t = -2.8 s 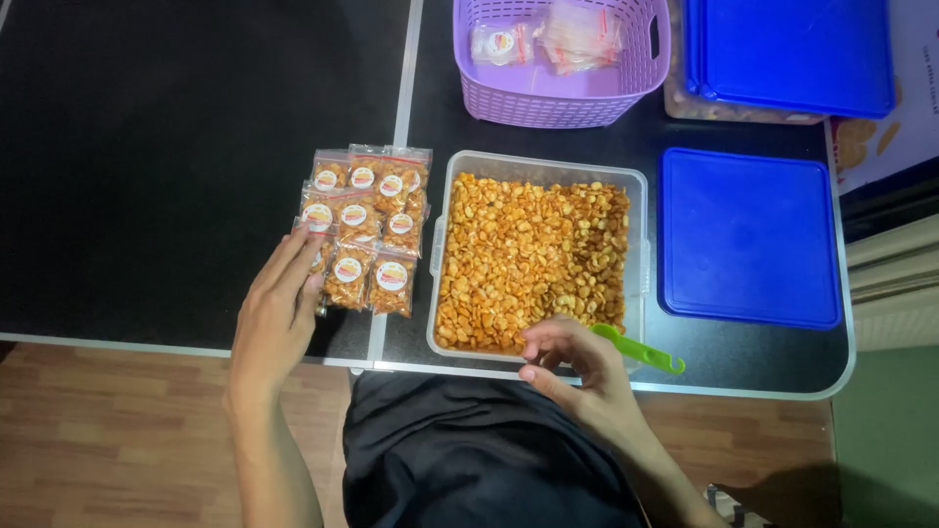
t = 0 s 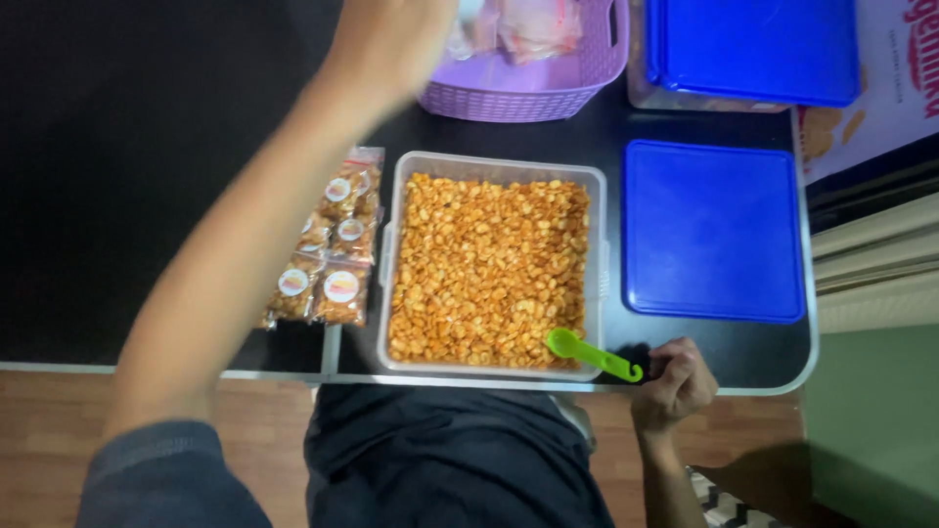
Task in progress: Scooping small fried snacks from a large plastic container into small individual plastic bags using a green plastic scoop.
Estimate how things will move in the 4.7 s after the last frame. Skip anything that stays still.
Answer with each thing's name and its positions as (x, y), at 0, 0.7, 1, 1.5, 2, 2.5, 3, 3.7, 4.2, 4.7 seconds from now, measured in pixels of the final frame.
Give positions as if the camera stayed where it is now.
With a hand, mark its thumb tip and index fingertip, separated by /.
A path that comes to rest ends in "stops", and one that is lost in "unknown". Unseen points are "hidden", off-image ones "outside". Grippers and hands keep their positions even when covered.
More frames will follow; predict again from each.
small clear zip bag with round label: (468, 15) (418, 387) (443, 414) (446, 414) (461, 419) (470, 411) (451, 418) (452, 420) (451, 404) (442, 424)
left hand: outside/(472, 58) (454, 396)/(408, 398) (477, 418)/(457, 410) (462, 406)/(463, 397) (449, 413)/(470, 401) (458, 404)/(455, 409) (457, 405)/(448, 407) (444, 445)/(457, 405) (420, 433)/(417, 423) (461, 449)/(453, 400)
right hand: (690, 354)/(651, 360) (752, 442)/(716, 417) (482, 480)/(491, 448) (458, 444)/(462, 419) (470, 419)/(477, 418) (484, 410)/(480, 404) (480, 426)/(473, 428) (477, 447)/(468, 420) (481, 445)/(474, 420) (481, 467)/(482, 444)

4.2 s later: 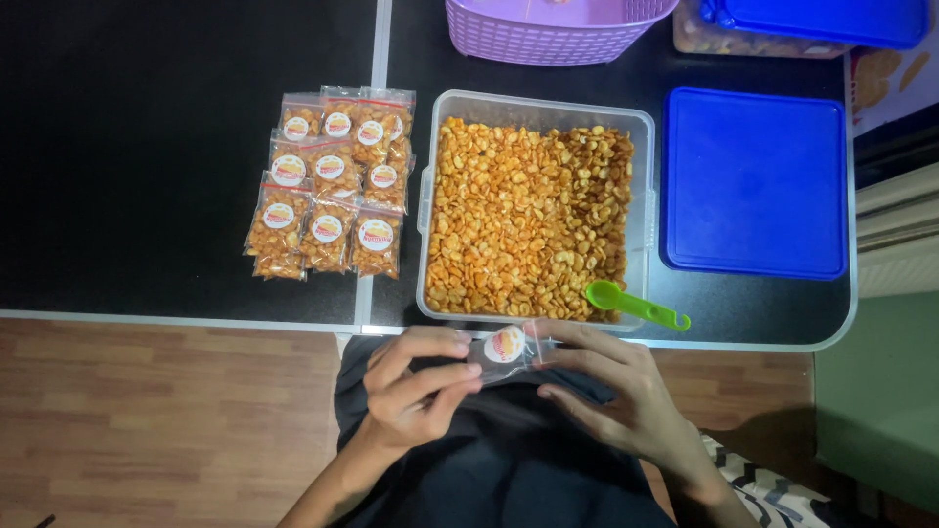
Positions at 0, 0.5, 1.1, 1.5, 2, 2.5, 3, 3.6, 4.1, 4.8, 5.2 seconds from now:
green plastic scoop: (635, 305) (635, 305) (623, 313) (597, 202) (458, 141) (496, 262) (598, 254) (525, 268) (565, 245) (574, 230) (511, 278)
small clear zip bag with round label: (506, 351) (498, 370) (429, 338) (436, 343) (454, 354) (456, 352) (458, 354) (449, 356) (437, 308) (451, 289) (457, 289)
left hand: (478, 377)/(475, 367) (519, 394)/(511, 346) (441, 361)/(427, 311) (447, 368)/(436, 317) (462, 374)/(459, 329) (463, 370)/(461, 326) (467, 373)/(463, 329) (459, 377)/(451, 330) (451, 316)/(450, 284) (466, 302)/(456, 267) (484, 298)/(472, 254)
right hand: (540, 390)/(532, 365) (541, 411)/(542, 388) (647, 328)/(661, 323) (624, 196)/(624, 204) (488, 154)/(477, 150) (541, 273)/(521, 284) (615, 252)/(611, 246) (534, 261)/(518, 258) (593, 224)/(576, 232) (601, 205)/(590, 213) (551, 271)/(529, 278)

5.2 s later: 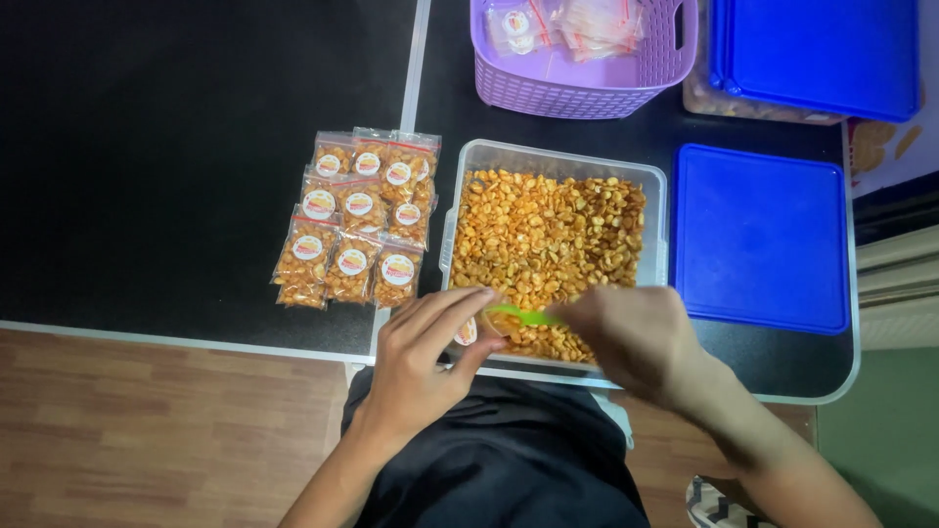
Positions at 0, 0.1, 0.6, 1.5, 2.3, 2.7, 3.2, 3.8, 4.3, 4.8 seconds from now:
green plastic scoop: (534, 317) (524, 329) (605, 284) (621, 346) (628, 340) stops
small clear zip bag with round label: (480, 324) (476, 325) (473, 314) (450, 316) (454, 319) (450, 319) (458, 329) (456, 329) (454, 326) (462, 333)
single fried snack piece: hidden hidden (477, 389) (477, 389) (475, 393) (474, 395) (620, 73) (575, 43) (590, 83) (590, 83)
left hand: (505, 334)/(497, 292) (502, 336)/(494, 293) (491, 330)/(481, 287) (464, 334)/(452, 295) (465, 332)/(456, 296) (463, 334)/(454, 297) (471, 345)/(462, 305) (468, 346)/(459, 304) (466, 346)/(459, 304) (475, 355)/(466, 308)
right hand: (572, 312)/(550, 318) (553, 339)/(546, 348) (633, 279)/(618, 275) (645, 381)/(677, 340) (469, 402)/(478, 387) (472, 403)/(474, 392) (624, 78)/(646, 71) (581, 37)/(577, 39) (599, 66)/(585, 18) (691, 330)/(709, 298)

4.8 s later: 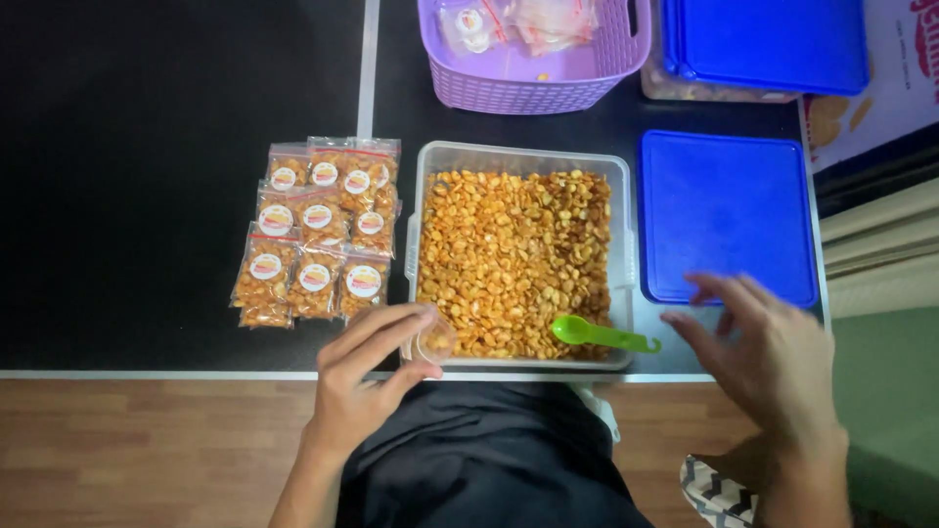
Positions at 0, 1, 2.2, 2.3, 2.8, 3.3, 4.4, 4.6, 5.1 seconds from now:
green plastic scoop: (602, 336) (643, 226) (519, 268) (522, 283) (547, 299) (548, 289) (502, 291) (499, 296) (536, 272)
right hand: (662, 318)/(678, 284) (654, 241)/(658, 242) (533, 286)/(540, 298) (536, 296)/(539, 305) (568, 300)/(572, 307) (573, 279)/(564, 289) (533, 279)/(512, 280) (523, 284)/(512, 295) (557, 255)/(546, 264)

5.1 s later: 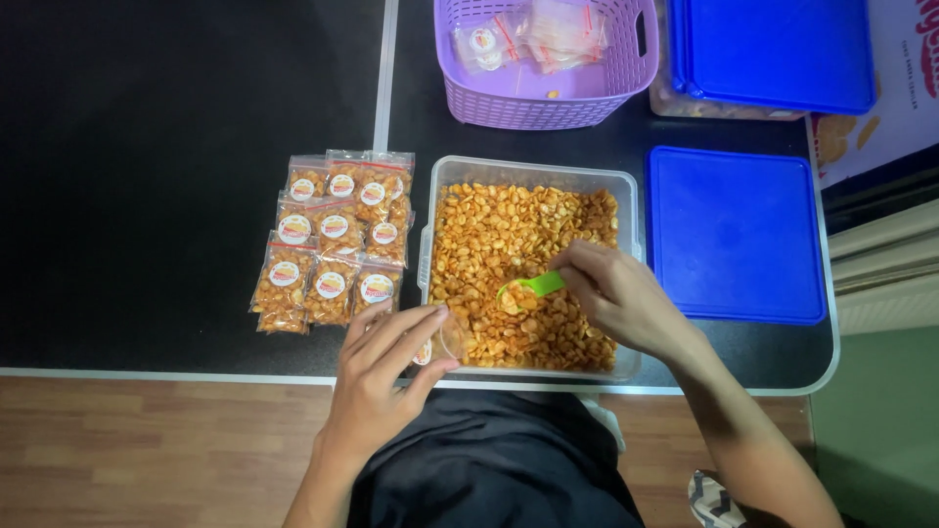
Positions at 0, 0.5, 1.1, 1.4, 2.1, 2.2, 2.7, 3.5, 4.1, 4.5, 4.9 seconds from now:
green plastic scoop: (543, 285) (533, 286) (497, 304) (596, 262) (510, 319) (512, 318) (588, 272) (478, 285) (504, 337) (510, 322) (544, 287)
small clear zip bag with round label: (442, 342) (441, 340) (438, 333) (431, 328) (375, 338) (375, 348) (374, 350) (389, 346) (383, 343) (383, 341) (397, 351)
left hand: (457, 357)/(445, 319) (458, 354)/(446, 318) (453, 348)/(431, 308) (446, 343)/(413, 299) (371, 359)/(379, 303) (367, 365)/(373, 301) (355, 365)/(357, 291) (403, 348)/(408, 310) (386, 347)/(401, 308) (380, 346)/(396, 307) (432, 366)/(418, 314)
right hand: (564, 268)/(553, 276) (556, 270)/(546, 282) (544, 297)/(533, 309) (631, 251)/(612, 261) (537, 310)/(534, 319) (536, 306)/(526, 312) (617, 269)/(607, 267) (522, 271)/(492, 275) (537, 323)/(522, 324) (542, 311)/(529, 316) (568, 281)/(555, 295)

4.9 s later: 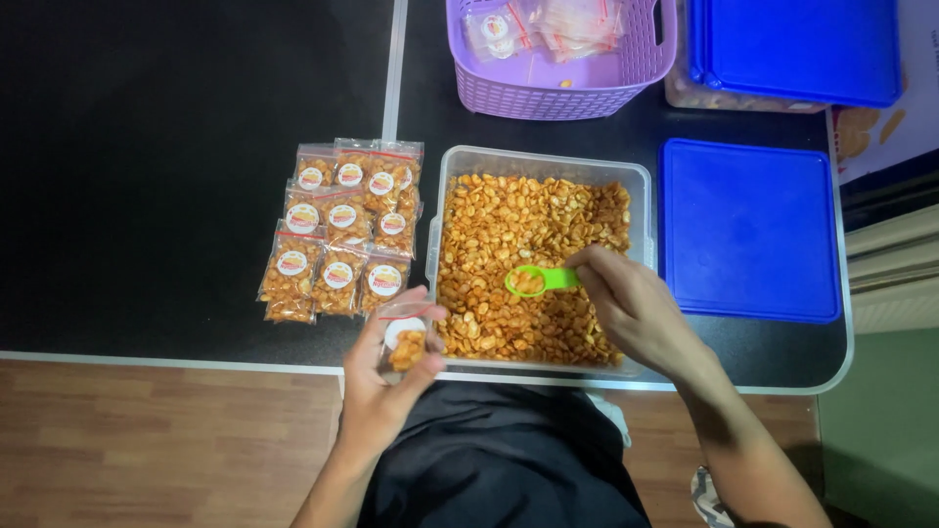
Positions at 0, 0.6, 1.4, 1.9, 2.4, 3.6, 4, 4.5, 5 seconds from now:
green plastic scoop: (555, 279) (545, 316) (520, 335) (526, 377) (569, 391) (555, 348) (557, 348) (567, 340) (580, 341)
small clear zip bag with round label: (406, 340) (476, 372) (484, 369) (473, 369) (513, 381) (514, 346) (512, 347) (511, 342) (509, 335)
left hand: (442, 356)/(428, 303) (509, 383)/(510, 339) (521, 393)/(511, 319) (512, 388)/(496, 319) (537, 409)/(542, 349) (528, 375)/(531, 310) (520, 372)/(529, 315) (527, 371)/(526, 310) (522, 356)/(520, 309)
right hand: (579, 273)/(566, 287) (582, 298)/(565, 296) (547, 318)/(551, 322) (553, 412)/(549, 375) (617, 422)/(595, 391) (591, 368)/(562, 354) (584, 347)/(551, 342) (607, 354)/(574, 339) (623, 362)/(587, 344)

